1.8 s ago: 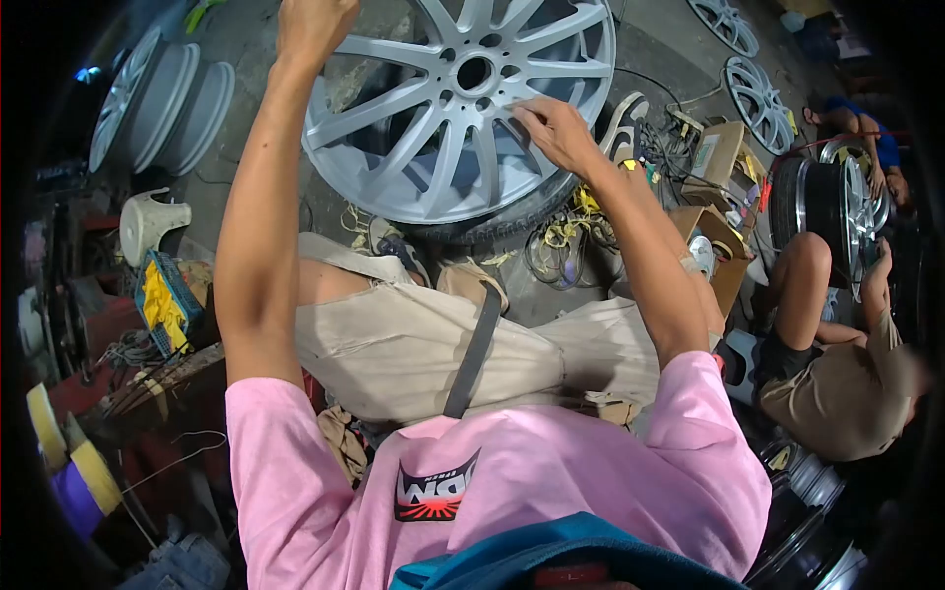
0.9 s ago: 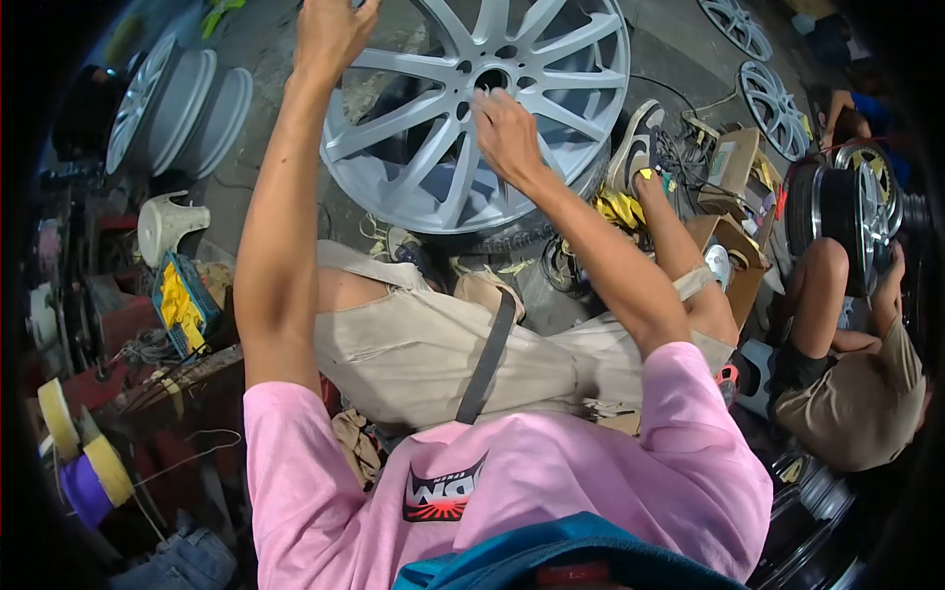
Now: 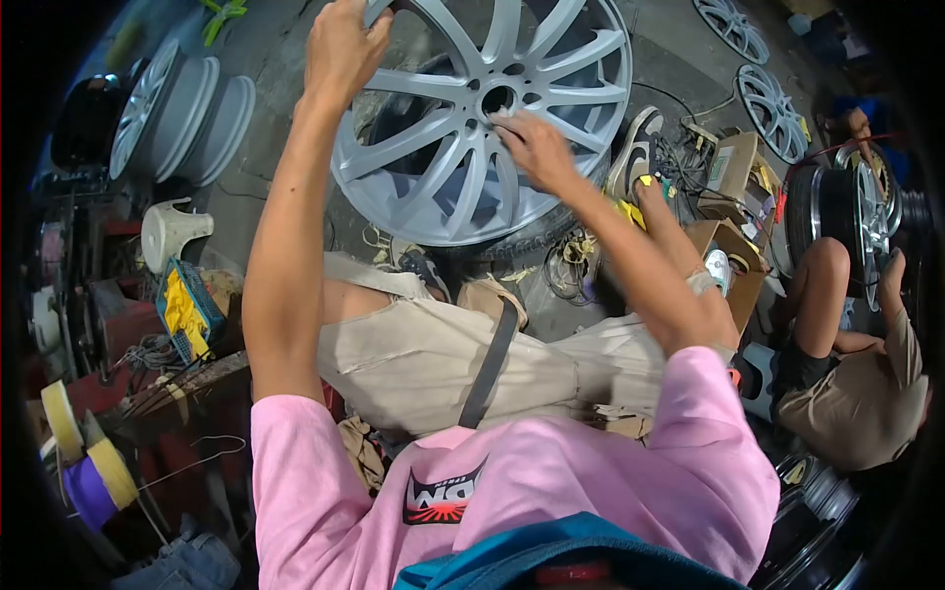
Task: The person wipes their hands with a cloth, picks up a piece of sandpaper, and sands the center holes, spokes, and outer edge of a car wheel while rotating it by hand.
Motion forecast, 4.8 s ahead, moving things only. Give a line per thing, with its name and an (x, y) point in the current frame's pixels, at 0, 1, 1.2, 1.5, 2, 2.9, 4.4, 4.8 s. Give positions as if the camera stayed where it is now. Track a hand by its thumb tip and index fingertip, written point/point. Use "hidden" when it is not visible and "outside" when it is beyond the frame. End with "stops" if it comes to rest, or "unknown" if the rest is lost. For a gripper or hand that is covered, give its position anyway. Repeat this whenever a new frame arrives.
light grey multi-spoke car wheel: (487, 106) (486, 106) (489, 106) (487, 101) (476, 89) (464, 93) (466, 107) (468, 106)
small folded piece of sandpaper: (499, 117) (490, 103) (494, 118) (503, 108) (543, 95) (546, 226) (440, 264) (445, 223)
left hand: (384, 19)/(373, 5) (385, 13)/outside (388, 13)/(377, 1) (387, 10)/(372, 4) (359, 0)/outside (320, 6)/(314, 10) (320, 22)/(340, 22) (331, 20)/(336, 23)
right hand: (504, 122)/(495, 115) (504, 90)/(491, 99) (507, 117)/(505, 116) (515, 122)/(505, 107) (539, 105)/(539, 104) (546, 228)/(549, 227) (446, 258)/(448, 264) (452, 233)/(450, 223)

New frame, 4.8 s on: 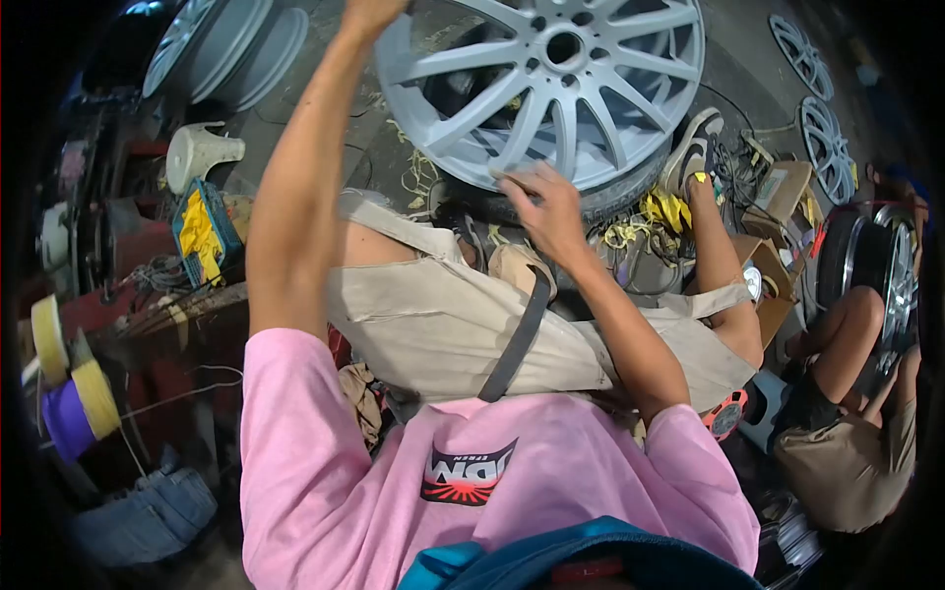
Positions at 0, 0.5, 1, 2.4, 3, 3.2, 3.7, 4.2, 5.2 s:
light grey multi-spoke car wheel: (549, 63) (535, 63) (529, 54) (518, 30) (530, 46) (524, 47) (528, 47) (543, 65) (540, 70)
small folded piece of sandpaper: (503, 177) (461, 152) (454, 157) (549, 211) (677, 148) (662, 108) (594, 104) (682, 119) (673, 121)
left hand: outside outside outside outside/(352, 1) (386, 68)/(384, 92) (390, 71)/(390, 87) (394, 77)/(391, 92) (436, 129)/(434, 165) (459, 64)/(456, 58)
right hand: (509, 188)/(508, 178) (471, 172)/(462, 151) (452, 188)/(456, 174) (541, 203)/(545, 203) (685, 135)/(679, 137) (665, 112)/(674, 116) (574, 107)/(586, 109) (671, 109)/(681, 111) (658, 110)/(666, 106)

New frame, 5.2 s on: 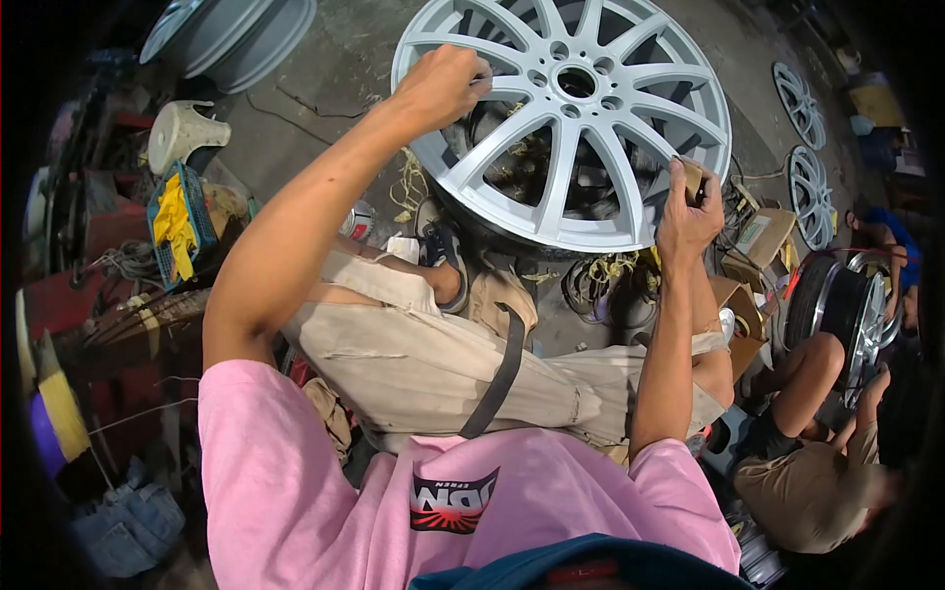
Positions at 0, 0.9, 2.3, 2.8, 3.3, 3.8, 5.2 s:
small folded piece of sandpaper: (690, 178) (623, 227) (627, 245) hidden hidden hidden hidden
left hand: (486, 85)/(483, 77) (581, 220)/(571, 207) (604, 234)/(609, 227) (418, 16)/(413, 28) (419, 18)/(428, 32) stops
right hand: (677, 166)/(684, 162) (625, 220)/(621, 218) (628, 249)/(627, 239) (515, 94)/(509, 78) (474, 102)/(464, 90) (511, 92)/(497, 80) (493, 57)/(500, 49)

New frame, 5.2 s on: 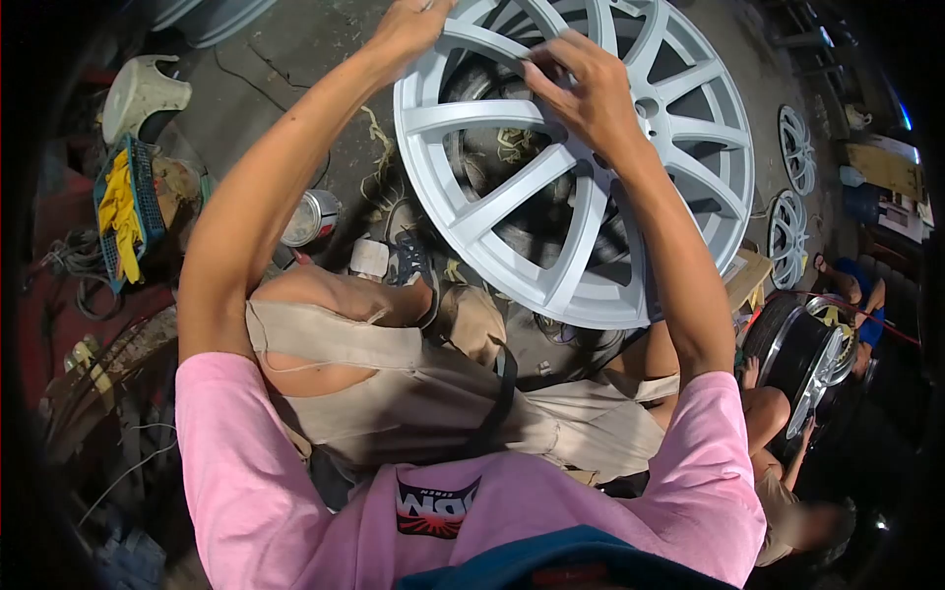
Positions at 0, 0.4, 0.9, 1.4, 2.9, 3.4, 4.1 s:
small folded piece of sandpaper: hidden hidden hidden hidden (666, 130) (668, 119) (684, 121)
left hand: (445, 0)/(457, 13) outside/(455, 11) outside/(455, 17) outside/(451, 24) (508, 57)/(511, 29) (541, 65)/(537, 48) (543, 68)/(538, 48)
right hand: (539, 78)/(548, 69) (533, 77)/(546, 67) (520, 66)/(531, 58) (485, 46)/(496, 34) (665, 126)/(670, 127) (669, 123)/(663, 123) (670, 122)/(675, 129)

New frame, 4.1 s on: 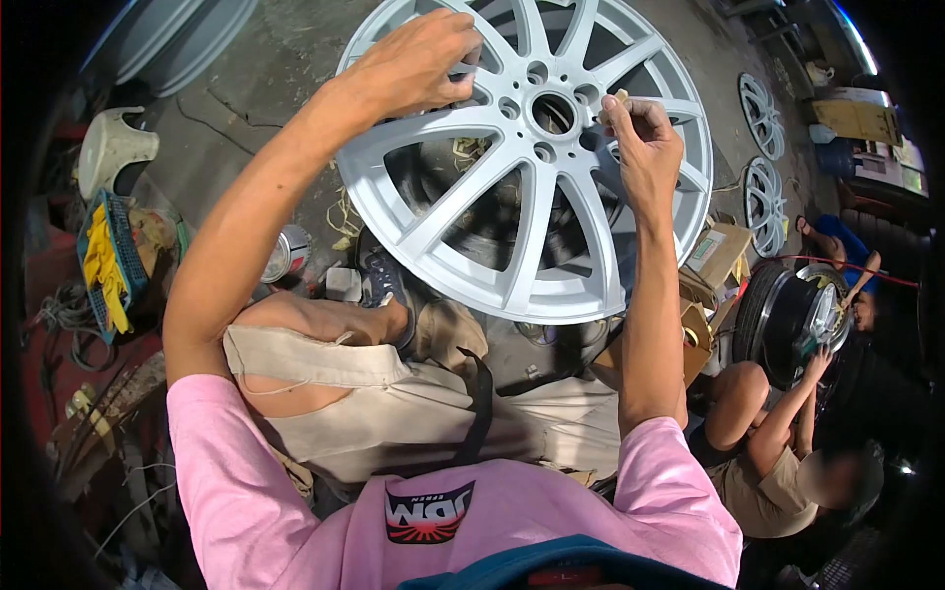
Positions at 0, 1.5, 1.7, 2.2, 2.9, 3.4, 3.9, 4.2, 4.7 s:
light grey multi-spoke car wheel: (534, 139) (525, 140) (525, 138) (525, 137) (528, 136) (530, 132) (533, 135) (543, 140) (571, 161)
small folded piece of sandpaper: (620, 100) (453, 69) (475, 85) hidden hidden hidden (686, 277) (661, 348) (599, 362)
left hand: (468, 74)/(459, 56) (385, 15)/(385, 39) (382, 12)/(389, 30) (381, 18)/(393, 33) (383, 19)/(395, 34) (360, 3)/(386, 32) (434, 43)/(413, 41) (505, 86)/(479, 72) (533, 177)/(483, 149)
right hand: (605, 103)/(614, 110) (461, 84)/(468, 71) (470, 92)/(478, 80) (432, 71)/(425, 56) (413, 73)/(409, 57) (387, 66)/(379, 53) (685, 259)/(692, 265) (649, 340)/(655, 343) (600, 358)/(603, 357)

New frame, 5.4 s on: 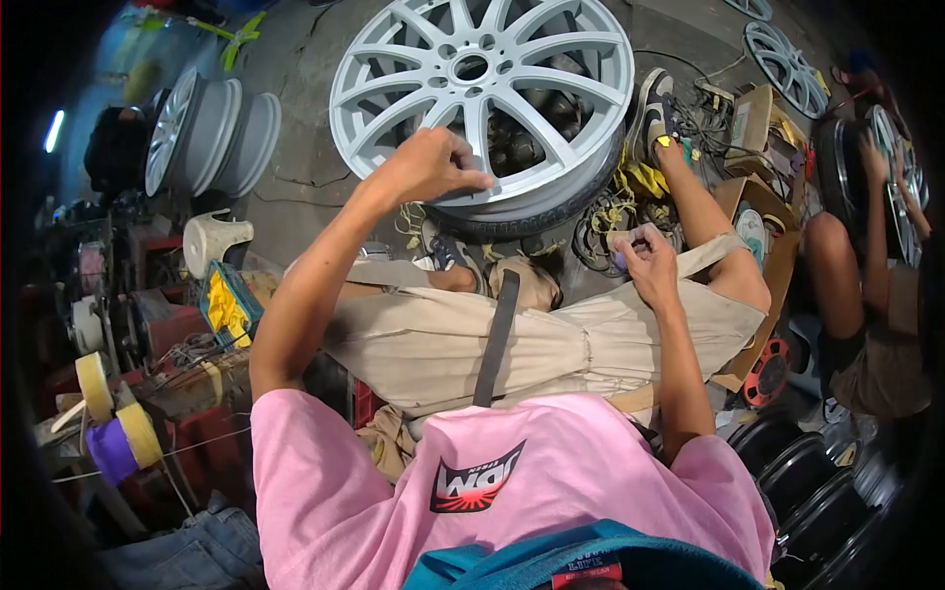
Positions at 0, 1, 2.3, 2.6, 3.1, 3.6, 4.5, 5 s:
light grey multi-spoke car wheel: (478, 88) (458, 87) (445, 94) (445, 94) (432, 102) (439, 102) (431, 105) (414, 114)
small folded piece of sandpaper: (626, 240) (625, 225) (562, 184) (531, 152) (533, 180) (485, 185) (527, 167) (512, 173)
left hand: (485, 182)/(460, 175) (490, 204)/(460, 188) (546, 166)/(555, 171) (511, 125)/(527, 136) (396, 86)/(400, 99) (406, 89)/(406, 100) (402, 95)/(407, 101) (392, 101)/(392, 116)
right hand: (620, 242)/(629, 246) (610, 223)/(628, 238) (569, 185)/(582, 168) (534, 172)/(538, 143) (547, 187)/(533, 176) (504, 195)/(496, 185) (516, 182)/(530, 173) (508, 180)/(527, 175)

